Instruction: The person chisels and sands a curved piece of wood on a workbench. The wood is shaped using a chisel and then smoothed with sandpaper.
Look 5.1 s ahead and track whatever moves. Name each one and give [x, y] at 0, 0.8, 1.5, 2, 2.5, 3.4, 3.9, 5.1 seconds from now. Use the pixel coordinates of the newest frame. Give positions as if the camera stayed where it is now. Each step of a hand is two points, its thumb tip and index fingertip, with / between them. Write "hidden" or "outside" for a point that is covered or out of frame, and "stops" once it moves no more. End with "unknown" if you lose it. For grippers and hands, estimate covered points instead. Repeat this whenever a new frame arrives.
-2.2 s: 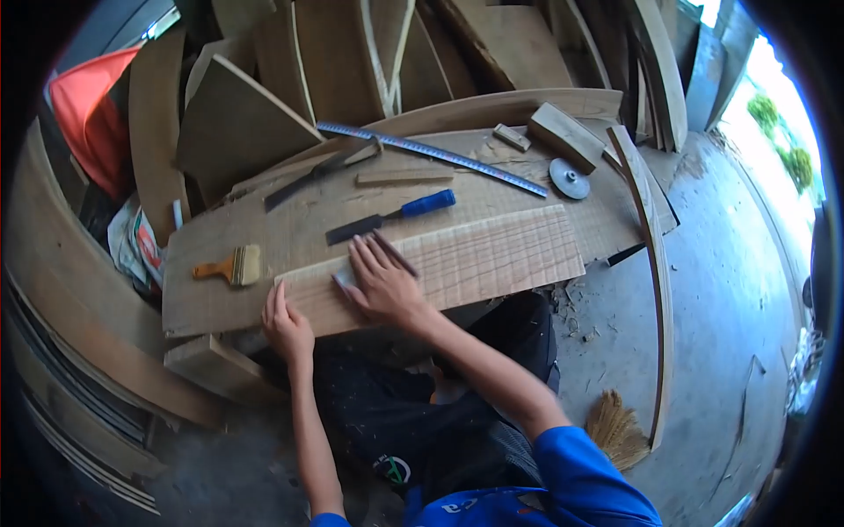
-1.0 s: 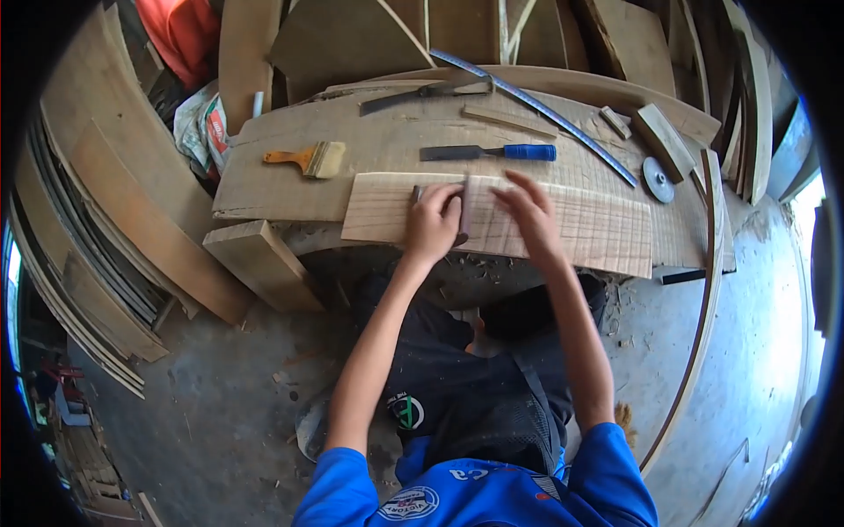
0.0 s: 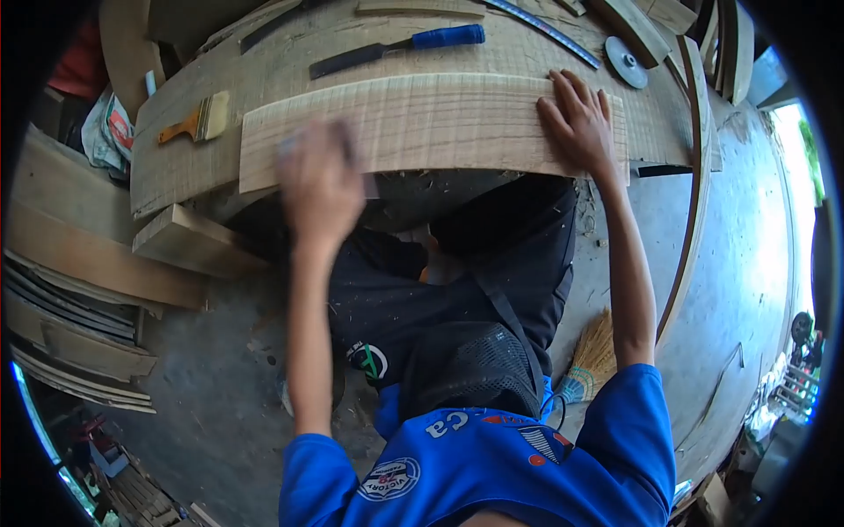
curled maroon sandpaper: [324, 155] [259, 114] [288, 108] [260, 117] [352, 80] [297, 93] stops
pale curved wooden board with striped grain: [433, 124] [427, 126] [437, 128] [445, 131] [452, 128] [443, 127] stops
left hand: [348, 157]/[337, 124] [278, 117]/[260, 92] [313, 108]/[290, 86] [277, 115]/[254, 91] [370, 88]/[366, 54] [427, 253]/[414, 247] [416, 251]/[411, 230] [411, 265]/[409, 256]
right hand: [543, 101]/[557, 70] [544, 104]/[558, 73] [543, 105]/[561, 73] [543, 105]/[561, 74] [539, 103]/[560, 76] [539, 106]/[561, 75] [407, 264]/[399, 251] [412, 246]/[416, 234]

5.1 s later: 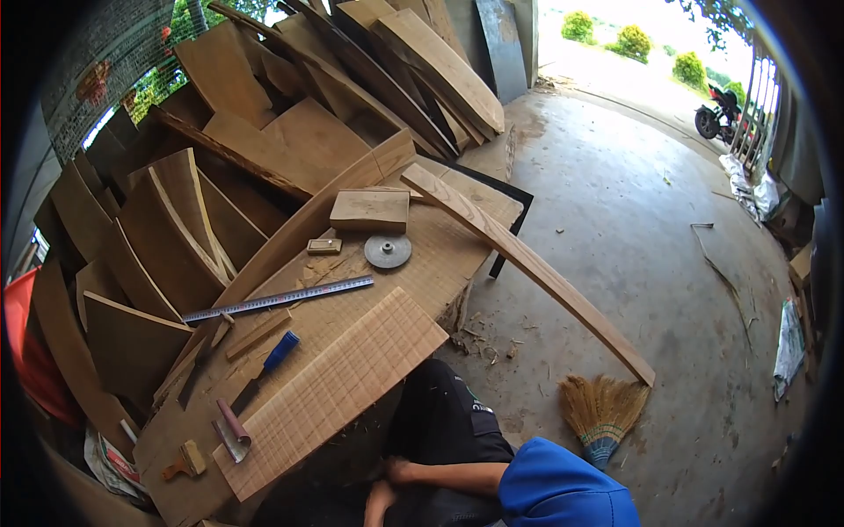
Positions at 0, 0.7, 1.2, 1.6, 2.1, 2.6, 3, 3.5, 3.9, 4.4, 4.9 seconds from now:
curled maroon sandpaper: [232, 430] [232, 430] [232, 430] [232, 430] [232, 430] [232, 430] [232, 430] [232, 430] [232, 430] [222, 470] [255, 438]
left hand: [397, 486]/[392, 481] [404, 483]/[396, 484] [393, 487]/[397, 491] [401, 498]/[398, 499] [399, 492]/[391, 498] [367, 497]/[369, 502] [373, 492]/[369, 496] [373, 491]/[371, 494] [225, 462]/[224, 460] [243, 475]/[220, 466] [289, 442]/[257, 428]
right hand: [384, 475]/[382, 465] [367, 464]/[364, 462] [380, 475]/[378, 473] [386, 462]/[385, 458] [383, 460]/[378, 457] [363, 456]/[360, 453] [377, 467]/[373, 468] [405, 432]/[398, 432] [405, 437]/[401, 436] [404, 432]/[399, 425] [379, 345]/[370, 315]

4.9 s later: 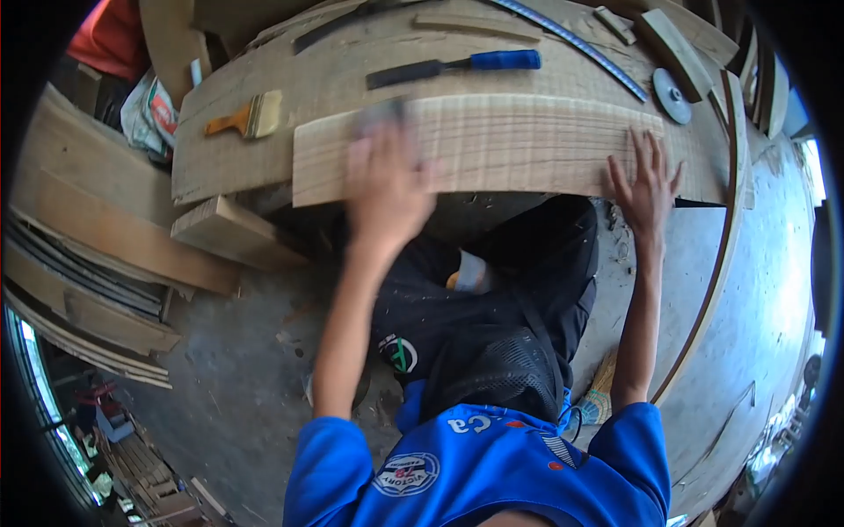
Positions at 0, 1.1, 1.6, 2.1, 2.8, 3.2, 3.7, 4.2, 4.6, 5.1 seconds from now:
curled maroon sandpaper: [384, 128] [524, 157] [603, 179] [487, 141] [462, 113] [582, 150] [603, 163] [631, 175] [648, 184] [562, 87]
left hand: [432, 162]/[404, 118] [586, 239]/[537, 152] [636, 260]/[619, 179] [564, 232]/[512, 136] [529, 202]/[486, 96] [596, 237]/[596, 160] [343, 223]/[296, 186] [294, 184]/[304, 152] [290, 178]/[305, 151] [300, 183]/[308, 162]
right hand: [613, 160]/[632, 128] [630, 159]/[638, 132] [633, 164]/[639, 135] [636, 166]/[642, 137] [635, 168]/[640, 138] [656, 151]/[655, 131] [591, 148]/[633, 119] [346, 189]/[348, 149] [633, 181]/[648, 151] [557, 70]/[573, 53]

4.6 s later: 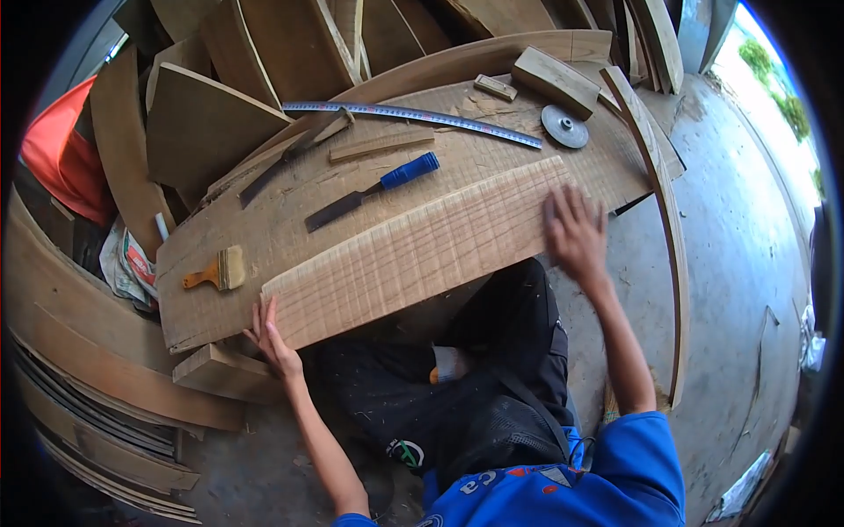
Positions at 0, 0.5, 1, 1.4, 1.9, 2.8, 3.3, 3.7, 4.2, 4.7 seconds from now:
curled maroon sandpaper: [570, 217] [465, 171] [459, 156] [467, 151] stops
pale curved wooden board with striped grain: [422, 254] [418, 248] [443, 230] [438, 235] [438, 235] [437, 239] [450, 246] stops
paintbrush with orange handle: [218, 271] [218, 271] [218, 271] [218, 271] [241, 328] [612, 196] [605, 166] [605, 177] [534, 267] [565, 205]
left hand: [266, 322]/[272, 295] [275, 324]/[277, 305] [303, 301]/[292, 284] [238, 273]/[214, 268] [243, 361]/[235, 353] [262, 269]/[257, 265] [265, 276]/[262, 269] stops
right hand: [552, 224]/[555, 191] [452, 161]/[462, 137] [417, 142]/[414, 133] [518, 236]/[503, 235] [546, 342]/[535, 334] [607, 192]/[609, 193] [595, 165]/[598, 163] [610, 164]/[611, 165] [550, 267]/[546, 260] [571, 206]/[572, 204]

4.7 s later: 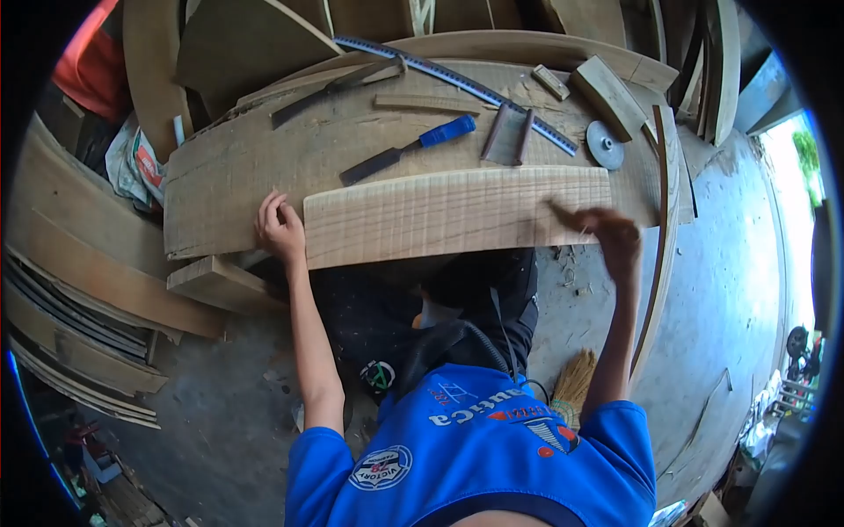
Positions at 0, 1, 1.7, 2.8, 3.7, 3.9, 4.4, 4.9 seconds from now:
paintbrush with orange handle: [580, 220] [524, 235] [586, 248] [638, 233] [597, 265] [611, 251] [586, 275] [612, 275]
right hand: [585, 222]/[586, 221] [531, 240]/[529, 230] [603, 243]/[600, 240] [627, 230]/[631, 226] [601, 278]/[608, 272] [605, 257]/[609, 259] [585, 292]/[592, 292] [616, 293]/[627, 297]

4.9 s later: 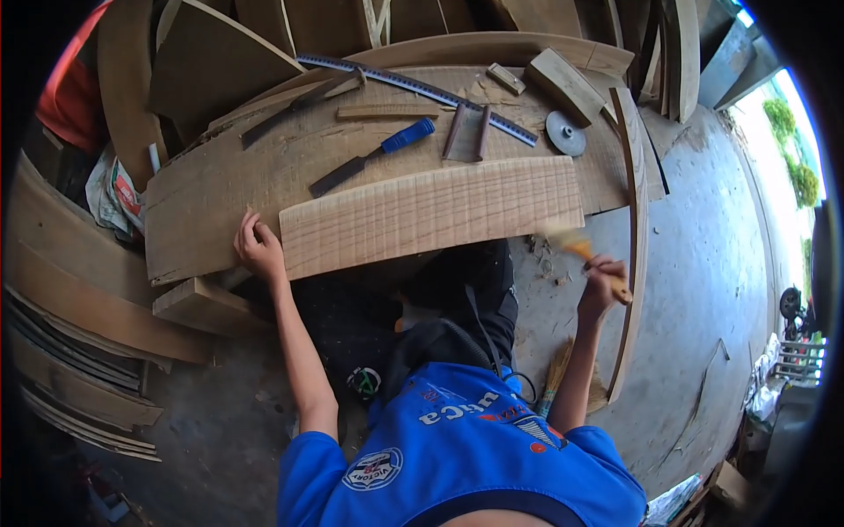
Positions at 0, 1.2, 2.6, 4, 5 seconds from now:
pale curved wooden board with striped grain: [433, 211] [427, 213] [406, 220] [393, 196] [397, 197]
paintbrush with orange handle: [583, 254] [551, 184] [402, 286] [313, 266] [342, 276]
left hand: [258, 224]/[256, 216] [254, 226]/[255, 216] [402, 302]/[393, 285] [330, 264]/[329, 250] [350, 275]/[353, 270]
right hand: [590, 272]/[601, 274] [548, 169]/[558, 184] [417, 327]/[417, 267] [438, 222]/[446, 191] [438, 221]/[448, 190]

